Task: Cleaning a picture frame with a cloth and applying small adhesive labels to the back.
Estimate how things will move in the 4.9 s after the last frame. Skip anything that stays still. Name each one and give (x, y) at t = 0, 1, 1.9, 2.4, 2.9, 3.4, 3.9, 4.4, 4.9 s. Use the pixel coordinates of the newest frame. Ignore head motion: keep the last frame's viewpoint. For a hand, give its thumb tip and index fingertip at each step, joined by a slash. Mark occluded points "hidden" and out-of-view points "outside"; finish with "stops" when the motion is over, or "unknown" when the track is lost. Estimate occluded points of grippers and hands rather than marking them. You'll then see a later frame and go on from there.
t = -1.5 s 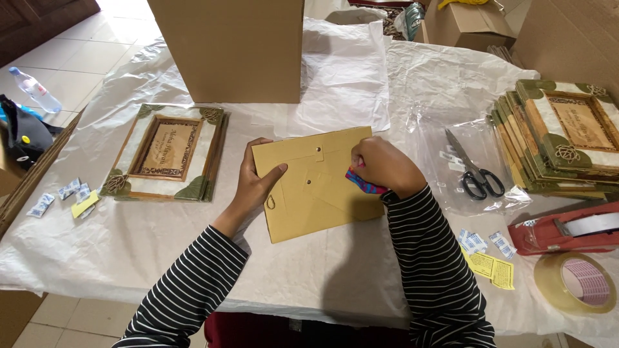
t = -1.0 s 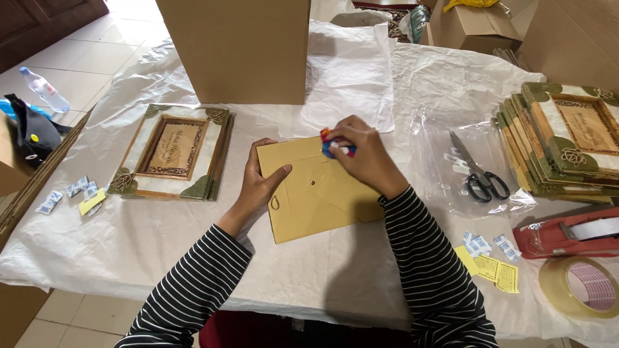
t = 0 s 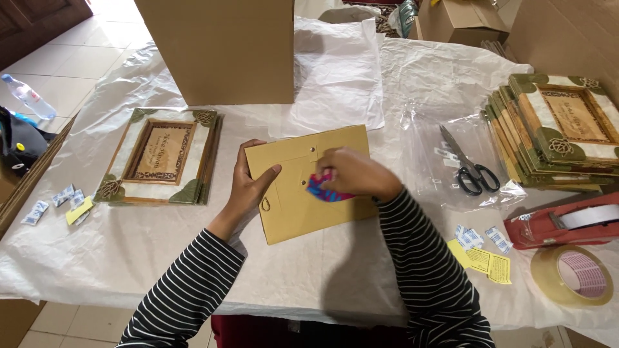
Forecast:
pink and blue cloth: (326, 188) (303, 223) (336, 177) (323, 175) (348, 202) (348, 196) (335, 177) (316, 170) (357, 154)
right hand: (322, 188)/(319, 181) (301, 221)/(300, 216) (334, 171)/(335, 169) (325, 171)/(325, 167) (346, 198)/(343, 193) (350, 178)/(352, 177) (332, 169)/(337, 167) (316, 162)/(319, 159) (358, 149)/(359, 146)

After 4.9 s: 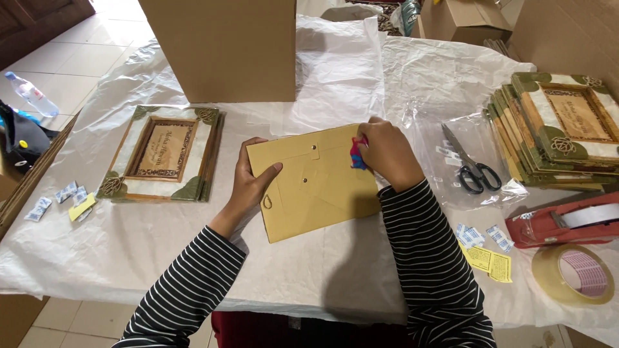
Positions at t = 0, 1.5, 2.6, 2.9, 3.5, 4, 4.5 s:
pink and blue cloth: (359, 153) (346, 151) (336, 182) (323, 197) (332, 190) (328, 208) (339, 203)
right hand: (360, 148)/(362, 144) (348, 146)/(349, 139) (339, 174)/(341, 176) (324, 189)/(325, 187) (331, 178)/(334, 180) (328, 199)/(328, 199) (338, 193)/(339, 188)

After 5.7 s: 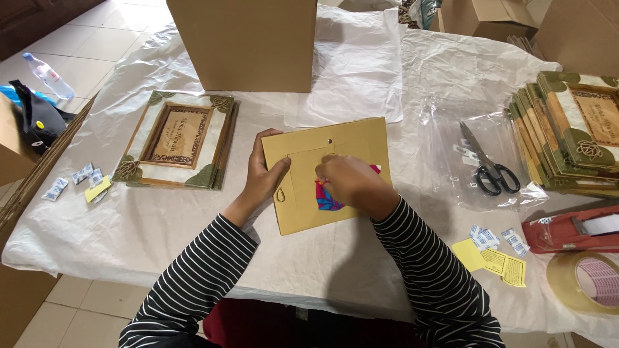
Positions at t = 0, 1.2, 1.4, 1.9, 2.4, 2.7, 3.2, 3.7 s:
pink and blue cloth: (330, 195) (356, 203) (361, 199) (363, 157) (385, 176) (373, 176) (388, 181) (348, 222)
left hand: (286, 159)/(279, 132) (284, 159)/(277, 132) (285, 159)/(277, 132) (285, 159)/(277, 131) (287, 159)/(278, 131) (289, 158)/(281, 130) (294, 154)/(288, 126) (310, 149)/(296, 125)
right hand: (326, 185)/(324, 183) (351, 182)/(351, 183) (359, 174)/(361, 177) (371, 146)/(366, 147) (391, 167)/(392, 168) (379, 166)/(374, 164) (352, 187)/(351, 188) (345, 219)/(344, 219)

